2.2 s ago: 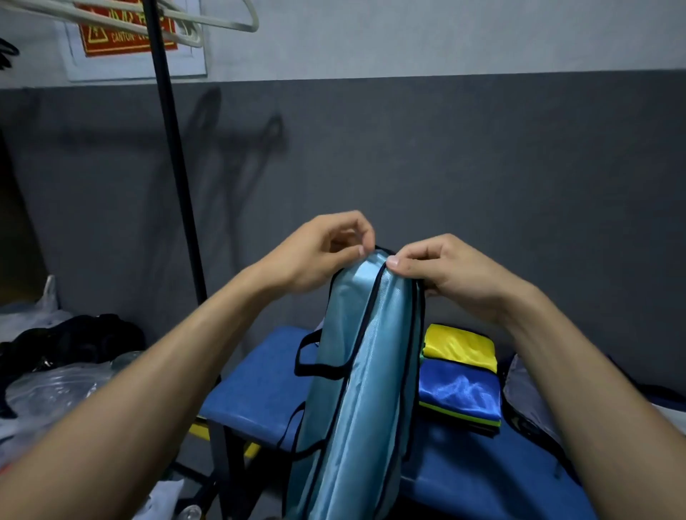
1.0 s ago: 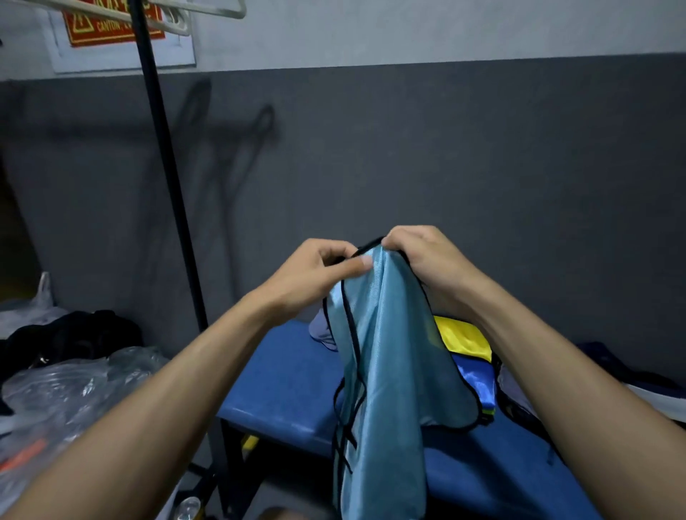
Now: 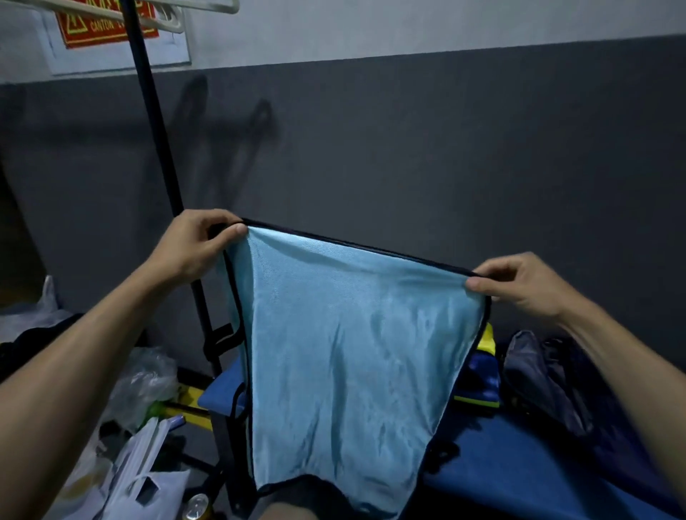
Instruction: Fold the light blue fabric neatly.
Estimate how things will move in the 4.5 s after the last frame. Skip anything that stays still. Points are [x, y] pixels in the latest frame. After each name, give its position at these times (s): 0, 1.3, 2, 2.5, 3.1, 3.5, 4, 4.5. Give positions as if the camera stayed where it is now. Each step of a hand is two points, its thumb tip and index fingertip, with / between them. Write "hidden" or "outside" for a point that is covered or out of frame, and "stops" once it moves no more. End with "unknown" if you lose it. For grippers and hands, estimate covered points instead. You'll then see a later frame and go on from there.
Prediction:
light blue satin bib with black trim: [348, 365] [364, 445] [362, 447] [390, 421] [358, 436] [355, 436] [370, 437] [331, 445]
left hand: [246, 226]/[248, 233] [354, 313]/[358, 316] [342, 333]/[369, 318] [369, 328]/[359, 278] [343, 317]/[340, 322] [330, 331]/[336, 333] [355, 371]/[332, 371] [356, 353]/[349, 357]
right hand: [466, 282]/[466, 287] [370, 303]/[377, 321] [375, 328]/[381, 326] [401, 303]/[389, 308] [389, 319]/[375, 318] [385, 325]/[375, 323] [396, 322]/[390, 326] [369, 339]/[368, 339]

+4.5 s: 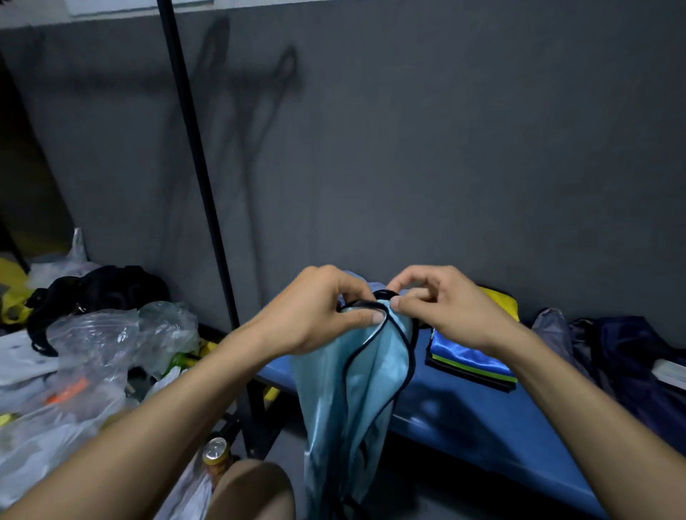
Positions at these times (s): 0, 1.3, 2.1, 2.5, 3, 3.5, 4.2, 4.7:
light blue satin bib with black trim: [352, 402] [389, 402] [363, 383] [350, 382] [347, 369] [389, 366] [380, 364] [356, 353]
left hand: [382, 314]/[374, 318] [355, 364]/[335, 344] [324, 286]/[322, 280] [336, 294]/[327, 268] [336, 261]/[330, 252] [324, 277]/[317, 267] [343, 245]/[314, 229] [347, 197]/[323, 197]
right hand: [395, 301]/[393, 302] [427, 297]/[419, 298] [441, 312]/[437, 312] [435, 312]/[425, 309] [425, 298]/[416, 279] [448, 270]/[437, 255] [460, 230]/[432, 230] [441, 245]/[436, 232]

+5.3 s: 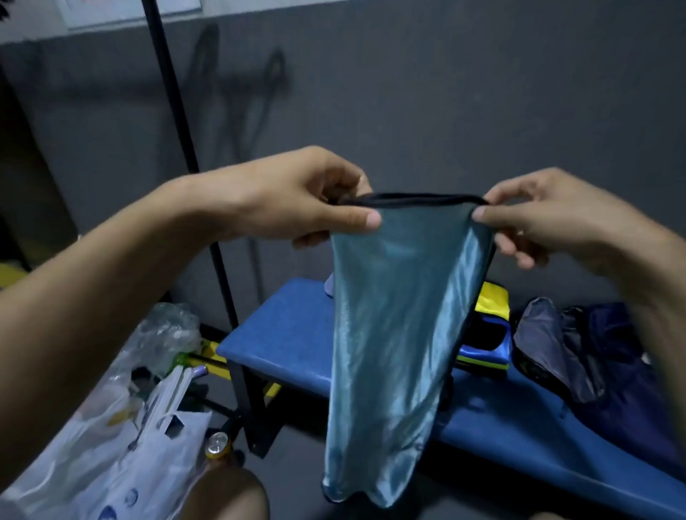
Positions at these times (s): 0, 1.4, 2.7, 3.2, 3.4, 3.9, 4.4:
light blue satin bib with black trim: [397, 338] [319, 346] [326, 357] [328, 357] [330, 360] stops
left hand: [382, 218]/[357, 226] [310, 298]/[309, 293] [318, 381]/[315, 382] [327, 374]/[324, 373] [324, 376]/[325, 374] [325, 380]/[321, 377] [322, 382]/[312, 380]
right hand: [473, 212]/[480, 224] [315, 274]/[304, 262] [381, 394]/[384, 393] [375, 430]/[374, 430] [382, 443]/[376, 442] [394, 448]/[382, 444] [407, 455]/[409, 461]

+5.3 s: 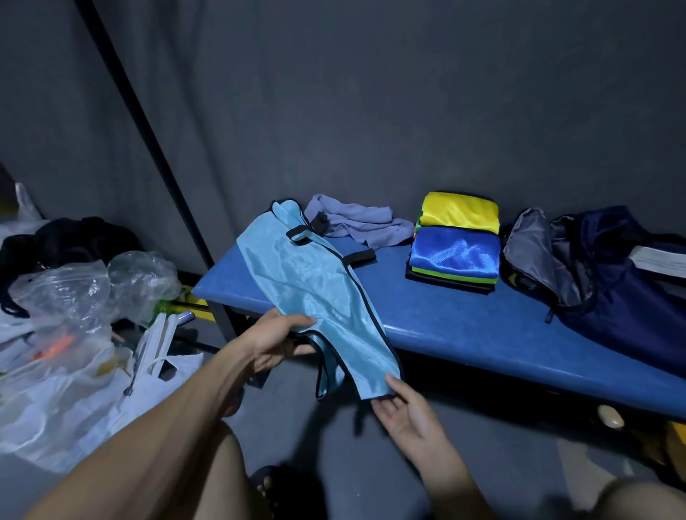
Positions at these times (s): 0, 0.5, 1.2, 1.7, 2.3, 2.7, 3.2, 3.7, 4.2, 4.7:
light blue satin bib with black trim: [316, 295] [313, 289] [315, 290] [359, 292] [375, 299] [370, 300] [368, 297] [367, 296] [366, 304] [369, 303]
left hand: [318, 324]/[319, 319] [316, 327]/[322, 326] [315, 326]/[319, 323] [358, 348]/[363, 371] [288, 261]/[291, 256] [298, 239]/[291, 228] [317, 241]/[314, 234] [389, 285]/[395, 268] [389, 295]/[395, 272] [363, 276]/[357, 277]
right hand: [378, 383]/[378, 375] [350, 386]/[353, 385] [366, 370]/[358, 365] [484, 292]/[481, 278] [511, 314]/[511, 304] [511, 313]/[511, 304] [509, 300]/[521, 312] [506, 299]/[513, 299] [507, 324]/[516, 316] [514, 307]/[522, 296]

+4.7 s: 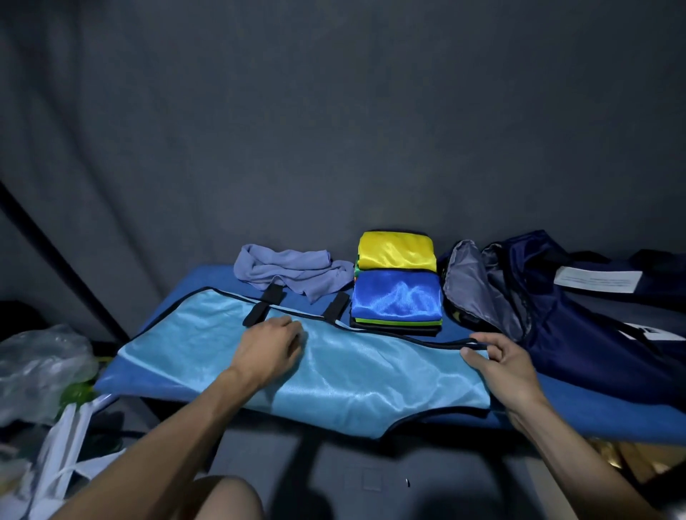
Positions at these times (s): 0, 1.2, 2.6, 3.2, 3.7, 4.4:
light blue satin bib with black trim: [311, 370] [308, 366] [295, 367] [298, 367] [234, 356] [239, 357]
left hand: [302, 338]/[296, 339] [281, 284]/[271, 293] [331, 361]/[347, 328] [336, 372]/[350, 337] [204, 276]/[227, 277] [215, 306]/[203, 304]
right hand: [461, 352]/[468, 338] [455, 345]/[461, 334] [446, 381]/[459, 359] [431, 311]/[430, 287] [223, 273]/[214, 264] [258, 313]/[263, 301]

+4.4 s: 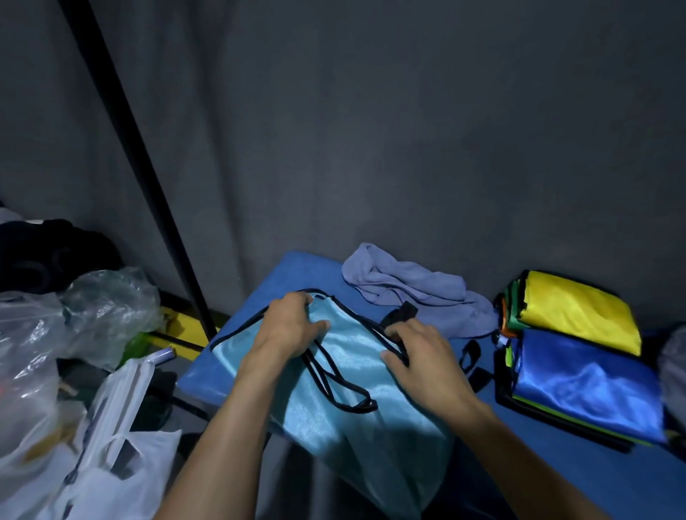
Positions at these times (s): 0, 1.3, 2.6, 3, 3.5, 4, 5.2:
light blue satin bib with black trim: [348, 397] [348, 379] [344, 381] [343, 397] [346, 389] [341, 380] [356, 406]
left hand: [327, 320]/[311, 313] [294, 290]/[292, 290] [371, 498]/[369, 486] [367, 387]/[360, 387] [312, 306]/[276, 302] [293, 289]/[287, 294] [404, 398]/[395, 350]
right hand: [381, 348]/[385, 330] [440, 362]/[440, 366] [465, 383]/[442, 370] [439, 355]/[439, 354] [425, 355]/[436, 368] [417, 351]/[429, 366] [429, 421]/[449, 403]

